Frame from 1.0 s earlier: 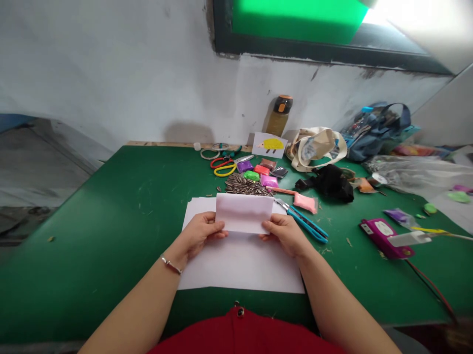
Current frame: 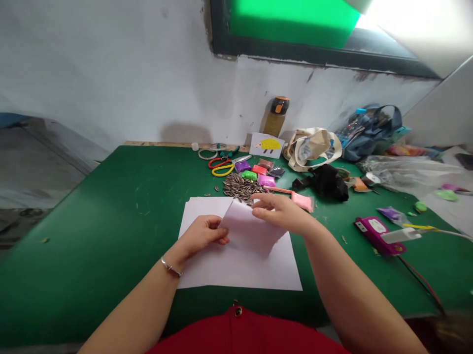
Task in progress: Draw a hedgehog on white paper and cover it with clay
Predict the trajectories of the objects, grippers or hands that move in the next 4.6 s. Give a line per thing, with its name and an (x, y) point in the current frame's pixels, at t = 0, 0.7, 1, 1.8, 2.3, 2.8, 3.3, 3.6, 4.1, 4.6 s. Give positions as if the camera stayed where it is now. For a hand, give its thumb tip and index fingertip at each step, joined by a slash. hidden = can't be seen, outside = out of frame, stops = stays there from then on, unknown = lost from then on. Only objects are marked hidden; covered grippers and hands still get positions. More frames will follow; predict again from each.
small white paper piece: (251, 228) (246, 225) (244, 225) (241, 232) (240, 233) (239, 224) (234, 219) (227, 211) (232, 219) (233, 237)
blue utility knife: (300, 219) (300, 219) (300, 219) (300, 219) (300, 219) (300, 219) (300, 219) (300, 219) (296, 213) (283, 223)
left hand: (231, 231)/(230, 232) (233, 224)/(227, 231) (230, 223)/(225, 232) (230, 223)/(223, 234) (231, 223)/(221, 233) (224, 213)/(221, 224) (219, 209)/(218, 220) (212, 205)/(211, 216) (218, 208)/(216, 218) (230, 217)/(224, 224)
right hand: (256, 211)/(252, 200) (254, 205)/(257, 217) (256, 213)/(257, 224) (258, 211)/(254, 218) (259, 206)/(260, 216) (250, 226)/(255, 239) (244, 237)/(251, 248) (264, 225)/(263, 233) (299, 220)/(297, 209) (291, 227)/(281, 217)

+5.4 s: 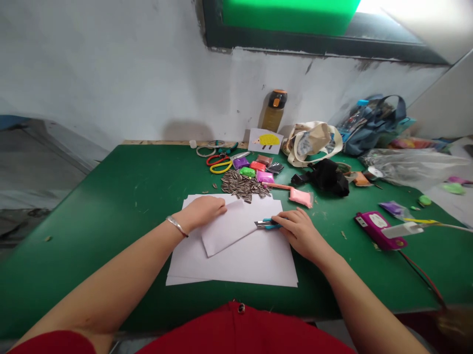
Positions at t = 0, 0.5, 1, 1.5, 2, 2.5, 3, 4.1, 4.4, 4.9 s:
blue utility knife: (281, 224) (279, 226) (280, 230) (273, 239) (270, 240) (267, 242) (263, 245) (262, 246) (259, 247) (252, 249)
left hand: (225, 210)/(219, 215) (242, 232)/(246, 215) stops
right hand: (284, 226)/(271, 219) (284, 228)/(270, 221) (286, 234)/(273, 225) (284, 244)/(273, 233) (275, 245)/(266, 233) (274, 248)/(262, 235) (273, 252)/(260, 238) (271, 252)/(259, 241) (269, 253)/(256, 243) (261, 255)/(249, 245)

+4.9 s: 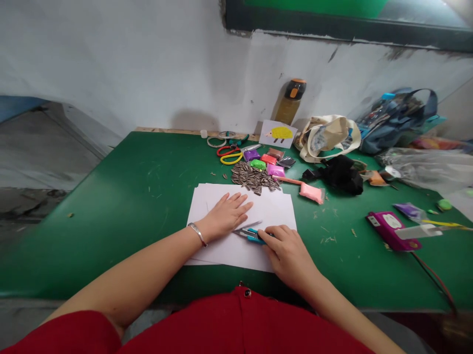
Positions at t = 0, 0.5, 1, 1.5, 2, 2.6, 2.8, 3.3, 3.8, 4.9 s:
small white paper piece: (233, 216) (233, 216) (232, 215) (232, 216) (232, 217) (232, 216) (232, 216) (232, 216) (230, 215) (256, 195)
blue utility knife: (260, 237) (259, 242) (260, 236) (247, 239) (243, 241) (268, 255) (305, 230) (312, 221) (318, 222) (318, 222)
right hand: (269, 244)/(257, 233) (267, 248)/(255, 237) (267, 244)/(257, 232) (255, 244)/(244, 234) (251, 248)/(239, 239) (282, 262)/(269, 250) (310, 240)/(305, 226) (291, 230)/(288, 216) (275, 221)/(270, 210) (274, 189)/(272, 194)

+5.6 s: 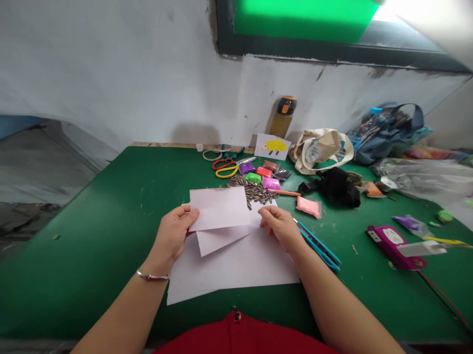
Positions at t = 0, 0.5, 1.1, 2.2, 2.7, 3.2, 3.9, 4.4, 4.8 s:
small white paper piece: (219, 208) (262, 211) (253, 236) (280, 234) (262, 214) (252, 224) (249, 229) (246, 231) (246, 231)
small white paper piece: hidden (218, 210) (227, 207) (204, 201) stops
left hand: (200, 211)/(199, 208) (219, 224)/(219, 229) (215, 206)/(216, 195) (239, 273)/(247, 250) (241, 250)/(247, 236) (232, 226)/(225, 204) (246, 256)/(252, 240) (242, 253)/(251, 242) (243, 251)/(249, 239)
right hand: (262, 210)/(260, 216) (276, 207)/(273, 207) (266, 220)/(262, 222) (286, 213)/(280, 208) (278, 207)/(277, 210) (267, 213)/(264, 215) (259, 220)/(265, 228) (294, 194)/(288, 195) (291, 190)/(290, 191)

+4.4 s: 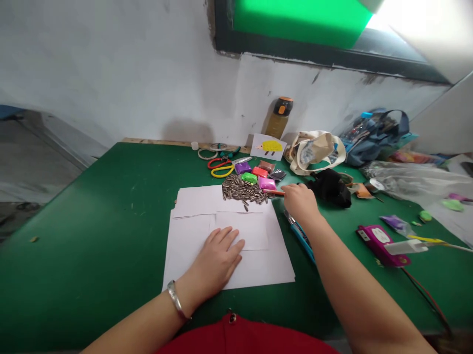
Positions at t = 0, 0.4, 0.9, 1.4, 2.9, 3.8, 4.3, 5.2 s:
orange pen: (277, 192) (283, 186) (247, 222) (250, 225) (264, 221) (266, 212) (265, 211) (261, 227)
translucent pink pen cap: hidden hidden (231, 236) (238, 237) (240, 228) (204, 204) stops
left hand: (238, 254)/(247, 243) (239, 252)/(246, 240) (240, 235)/(245, 239) (245, 237)/(246, 245) (237, 219)/(232, 238) (228, 222)/(231, 211) (242, 254)/(246, 238) (243, 256)/(245, 240)
right hand: (289, 195)/(284, 196) (288, 191)/(286, 192) (249, 219)/(248, 220) (257, 213)/(253, 221) (268, 213)/(262, 218) (266, 219)/(256, 209) (263, 217)/(255, 209) (253, 232)/(247, 222)

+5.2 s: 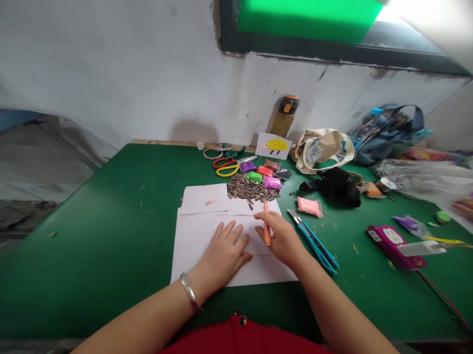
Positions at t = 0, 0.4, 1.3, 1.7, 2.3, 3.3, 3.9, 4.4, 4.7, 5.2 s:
orange pen: (267, 224) (268, 241) (270, 227) (256, 220) (240, 213) (262, 227) (263, 228) (264, 225) (258, 217) (268, 215)
left hand: (249, 253)/(250, 238) (252, 255)/(250, 242) (243, 237)/(247, 239) (232, 225)/(237, 222) (252, 265)/(258, 253) (256, 256)/(260, 242) (230, 240)/(233, 218) (245, 253)/(249, 233) (242, 248)/(248, 231) (247, 248)/(248, 235)
right hand: (259, 229)/(252, 220) (265, 251)/(254, 241) (263, 233)/(260, 227) (262, 209)/(260, 201) (241, 220)/(231, 217) (266, 233)/(250, 226) (265, 234)/(249, 228) (266, 232)/(251, 224) (263, 224)/(249, 216) (259, 216)/(254, 209)

